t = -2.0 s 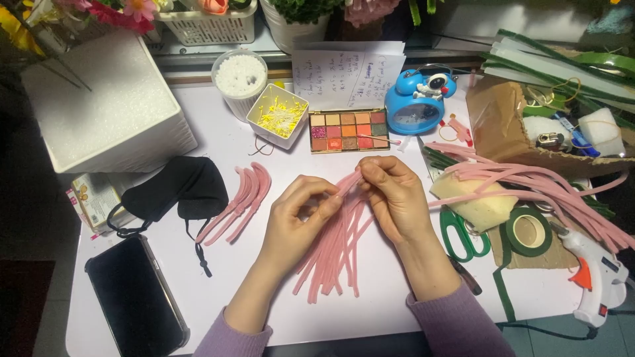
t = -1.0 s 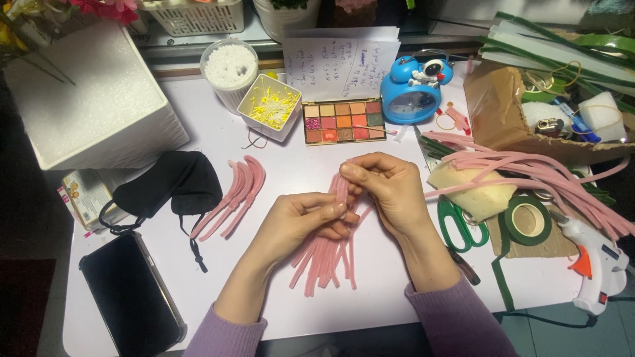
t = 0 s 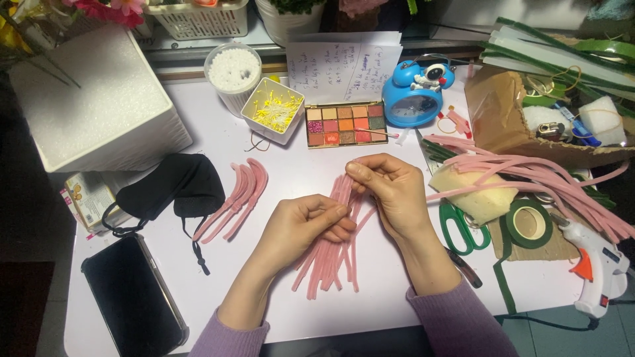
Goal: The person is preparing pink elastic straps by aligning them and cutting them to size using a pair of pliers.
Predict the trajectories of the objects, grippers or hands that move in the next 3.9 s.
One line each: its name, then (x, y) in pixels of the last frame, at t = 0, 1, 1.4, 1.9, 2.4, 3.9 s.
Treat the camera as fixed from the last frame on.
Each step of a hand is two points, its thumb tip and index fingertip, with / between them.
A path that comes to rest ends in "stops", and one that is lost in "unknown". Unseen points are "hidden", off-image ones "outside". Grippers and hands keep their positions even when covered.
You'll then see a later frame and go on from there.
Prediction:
small bunch of short pink pipe cleaners: (342, 195) (351, 197) (344, 199) (352, 192) (337, 186) (324, 190)
left hand: (345, 210)/(350, 213) (349, 213)/(355, 217) (348, 205)/(361, 210) (351, 202)/(349, 227) (330, 189)/(328, 207) (327, 193)/(322, 188)
right hand: (353, 165)/(353, 162) (348, 173)/(364, 182) (338, 184)/(354, 194) (360, 161)/(372, 176) (351, 171)/(352, 163) (327, 186)/(330, 173)

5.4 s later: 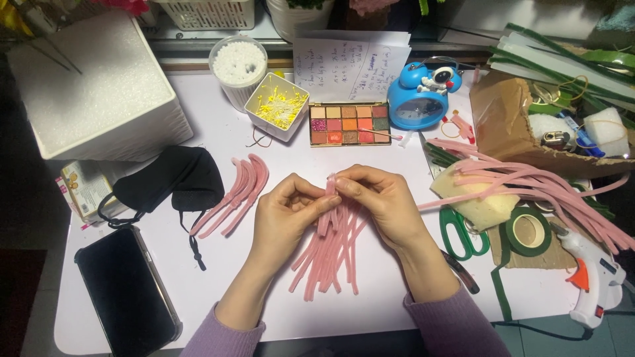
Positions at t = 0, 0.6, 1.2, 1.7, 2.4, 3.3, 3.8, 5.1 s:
left hand: (340, 203)/(326, 196) (321, 185)/(321, 184) (333, 196)/(327, 185) (341, 200)/(337, 190) (335, 197)/(334, 190) (330, 199)/(330, 190) stops
right hand: (338, 180)/(331, 179) (341, 178)/(336, 174) (338, 178)/(333, 171) (338, 177)/(336, 164) (341, 174)/(335, 172) (335, 180)/(332, 180) stops

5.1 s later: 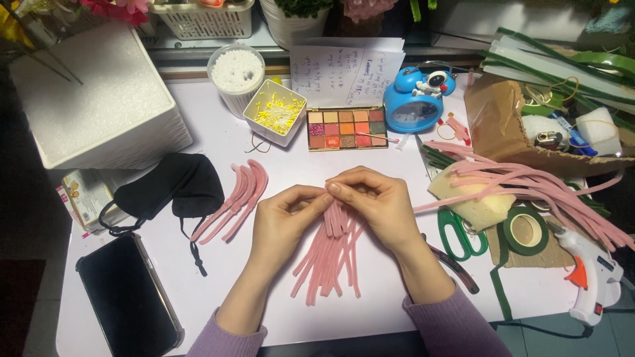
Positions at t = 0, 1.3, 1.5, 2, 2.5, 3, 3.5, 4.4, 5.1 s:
long pink pipe cleaner: hidden hidden hidden hidden (517, 199) outside outside (397, 284) (389, 285)
left hand: (330, 199)/(327, 192) (326, 201)/(324, 201) (331, 207)/(327, 193) (324, 197)/(327, 188) (316, 194)/(315, 183) (319, 195)/(319, 183) (319, 199)/(310, 174) (323, 201)/(310, 193) (313, 193)/(297, 187)
right hand: (332, 188)/(329, 181) (333, 193)/(336, 199) (331, 197)/(334, 203) (334, 192)/(335, 195) (507, 209)/(491, 190) outside outside (348, 211)/(342, 209) (334, 238)/(348, 205)

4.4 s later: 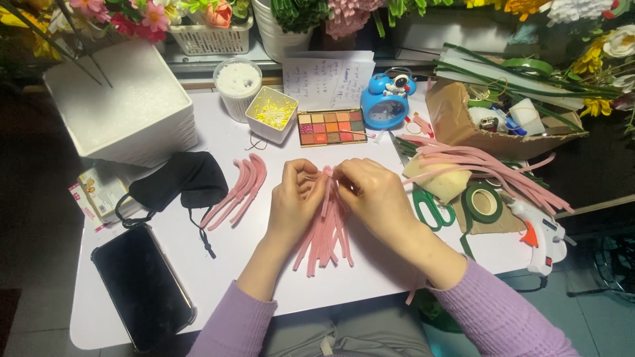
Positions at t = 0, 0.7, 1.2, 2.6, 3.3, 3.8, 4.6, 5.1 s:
small bunch of short pink pipe cleaners: (327, 190) (324, 183) (324, 181) (325, 177) (333, 190) (335, 194) (342, 196) (346, 196)
long pink pipe cleaner: (387, 238) (380, 235) (346, 204) (369, 189) (311, 233) (307, 237) (305, 236) (316, 238)
left hand: (321, 179)/(310, 172) (312, 173)/(299, 167) (312, 173)/(299, 168) (310, 172)/(307, 149) (318, 177)/(309, 151) (325, 179)/(316, 153) (336, 188)/(322, 156) (347, 181)/(357, 181)
right hand: (342, 184)/(338, 181) (334, 200)/(342, 176) (340, 199)/(339, 208) (391, 197)/(391, 198) (354, 190)/(357, 188) (330, 185)/(336, 176) (340, 177)/(341, 172) (346, 167)/(338, 170)

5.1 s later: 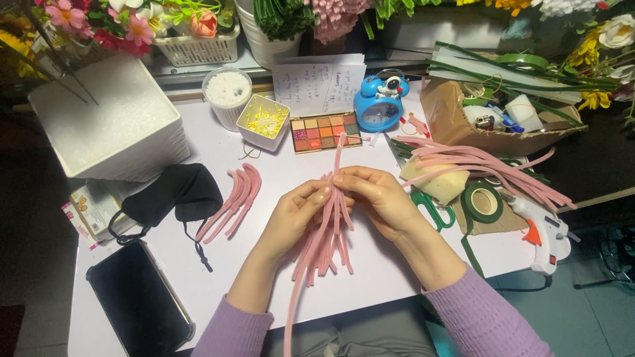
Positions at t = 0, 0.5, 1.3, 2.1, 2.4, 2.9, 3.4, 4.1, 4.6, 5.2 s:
small bunch of short pink pipe cleaners: (336, 203) (335, 205) (337, 213) (333, 202) (329, 194) (325, 203) (334, 205) (329, 200) (323, 206) (323, 201)
long pink pipe cleaner: (308, 248) (309, 246) (333, 243) (320, 209) (314, 202) (301, 206) (334, 197) (308, 199) (309, 203) (314, 191)
left hand: (336, 188)/(347, 187) (331, 203)/(339, 185) (342, 213)/(361, 214) (338, 198)/(352, 188) (328, 187)/(344, 177) (321, 194)/(340, 180) (340, 199)/(355, 188) (333, 202)/(345, 191) (326, 193)/(342, 184) (320, 191)/(335, 189)
right hand: (336, 173)/(328, 176) (337, 176)/(332, 179) (343, 160)/(341, 167) (371, 144)/(376, 138) (317, 236)/(304, 232) (358, 183)/(349, 180) (397, 129)/(398, 117) (281, 255)/(266, 255) (260, 268)/(243, 264) (366, 144)/(373, 137)

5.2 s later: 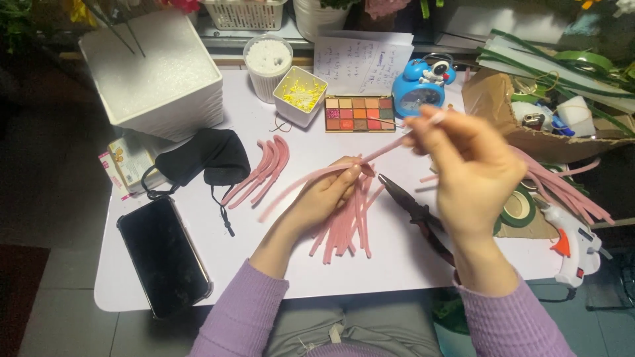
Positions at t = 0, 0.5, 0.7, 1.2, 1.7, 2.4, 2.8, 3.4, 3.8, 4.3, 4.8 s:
small bunch of short pink pipe cleaners: (357, 178) (365, 177) (365, 180) (367, 179) hidden hidden (371, 186) (371, 185) (366, 178) (365, 174) (365, 170)
long pink pipe cleaner: (352, 166) (369, 165) (371, 167) (375, 168) (345, 168) (316, 183) (407, 150) (410, 156) (395, 157) (381, 153) (373, 164)
left hand: (356, 168)/(370, 169) (363, 173)/(379, 176) (367, 175)/(380, 179) (368, 174)/(383, 175) (362, 182)/(372, 187) (361, 190)/(371, 199) (373, 182)/(391, 188) (375, 178)/(377, 206) (361, 171)/(373, 183) (353, 163)/(370, 180) (356, 166)/(355, 187)
right hand: (420, 120)/(428, 112) (459, 107)/(465, 101) (461, 105)/(464, 100) (452, 104)/(459, 96) (323, 190)/(308, 173) (319, 193)/(316, 191) (453, 111)/(464, 106) (472, 116)/(484, 118) (455, 113)/(460, 114) (375, 155)/(373, 149) (381, 151)/(376, 150)

